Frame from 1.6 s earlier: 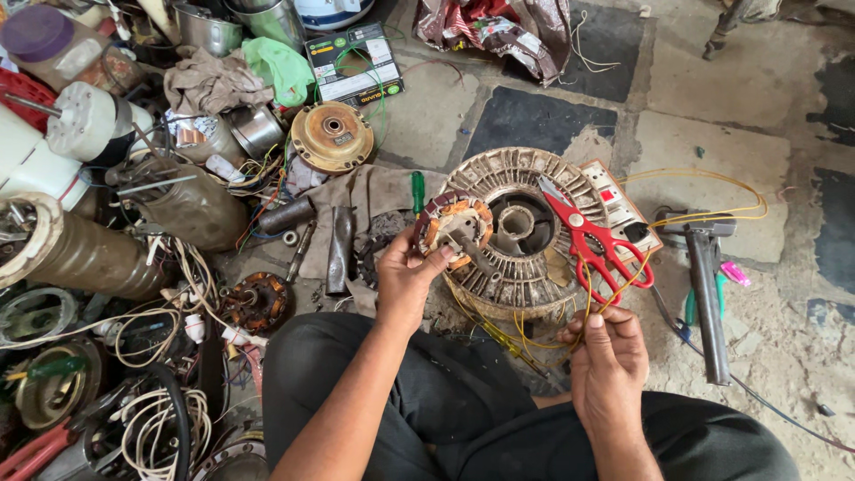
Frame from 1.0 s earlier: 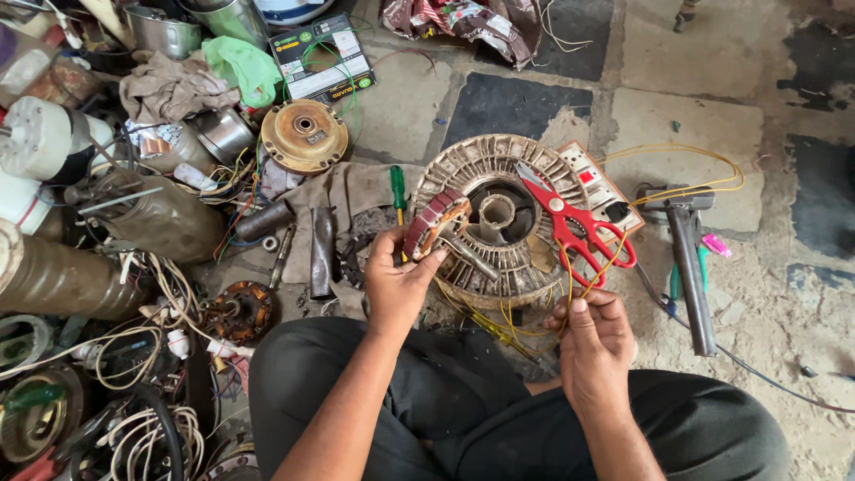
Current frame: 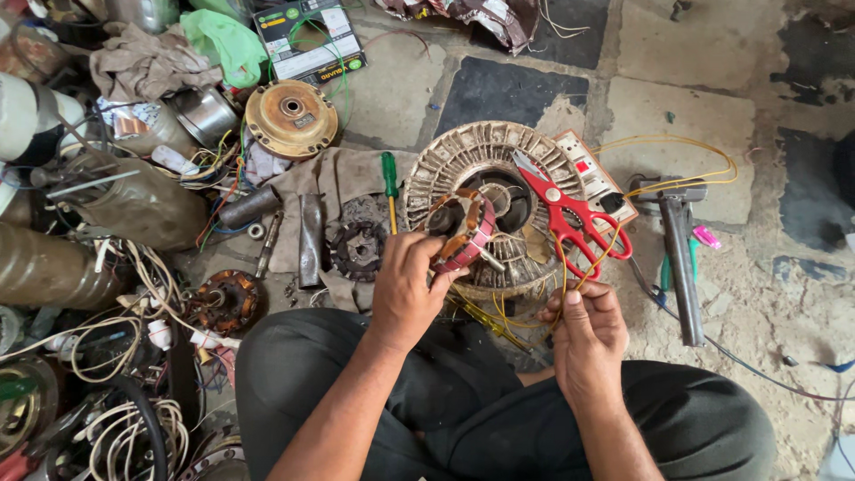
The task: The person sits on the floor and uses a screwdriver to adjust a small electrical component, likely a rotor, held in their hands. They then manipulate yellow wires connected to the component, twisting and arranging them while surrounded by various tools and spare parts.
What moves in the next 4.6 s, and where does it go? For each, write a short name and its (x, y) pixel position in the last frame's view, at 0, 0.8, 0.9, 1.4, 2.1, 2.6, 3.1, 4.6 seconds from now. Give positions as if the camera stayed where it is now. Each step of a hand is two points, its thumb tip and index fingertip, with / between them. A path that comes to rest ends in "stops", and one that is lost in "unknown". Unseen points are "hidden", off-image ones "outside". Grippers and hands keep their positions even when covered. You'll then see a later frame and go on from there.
yellow test wires with black plug: (572, 286) (572, 288) (572, 288) (578, 292) (572, 301) (524, 317) (537, 332) (455, 313)
left hand: (461, 271)/(438, 243) (464, 264)/(426, 242) (465, 264)/(426, 243) (472, 270)/(442, 244) (478, 287)/(444, 261) (509, 317)/(512, 311) (381, 230)/(380, 226) (395, 274)/(401, 273)
right hand: (575, 294)/(576, 290) (574, 295)/(576, 291) (574, 295)/(576, 291) (580, 300)/(581, 295) (576, 311)/(575, 305) (536, 319)/(533, 312) (578, 254)/(571, 246) (602, 189)/(604, 182)

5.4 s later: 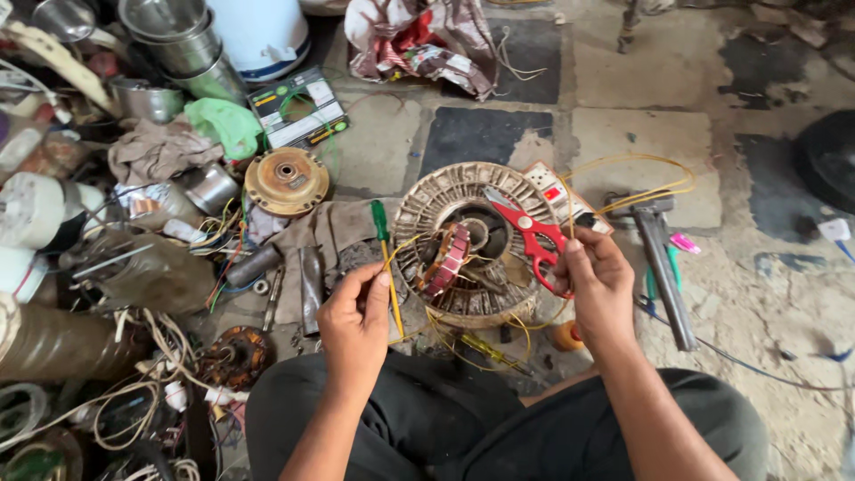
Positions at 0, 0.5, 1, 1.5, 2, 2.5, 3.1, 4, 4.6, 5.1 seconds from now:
yellow test wires with black plug: (524, 327) (506, 329) stops
left hand: (384, 275)/(382, 270) (385, 275)/(382, 270) (389, 271)/(387, 264) (389, 270)/(385, 263) (386, 271)/(382, 266) (380, 270)/(378, 263) (385, 272)/(382, 267) (381, 271)/(378, 266) (367, 263)/(369, 260) (360, 258)/(361, 254)
right hand: (571, 239)/(566, 232) (551, 253)/(547, 250) (540, 267)/(537, 259) (529, 270)/(526, 261) (529, 270)/(527, 261) (529, 269)/(527, 261) (529, 269)/(526, 261) (530, 269)/(528, 261) stops

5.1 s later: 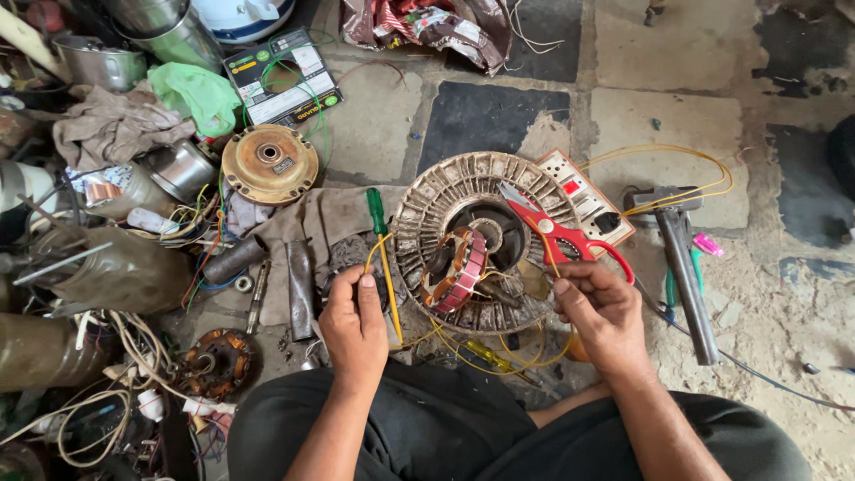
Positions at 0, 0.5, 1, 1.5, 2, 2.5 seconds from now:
yellow test wires with black plug: (524, 363) (529, 370) (529, 412) (477, 423) (440, 363) (439, 365)
left hand: (365, 278)/(365, 271) (360, 281)/(362, 277) (488, 427)/(489, 423) (385, 377)/(392, 369) (351, 316)/(359, 310) (354, 331)/(351, 317)
right hand: (561, 285)/(558, 274) (578, 283)/(576, 274) (517, 449)/(519, 436) (609, 399)/(628, 375) (606, 220)/(625, 200) (649, 237)/(677, 237)

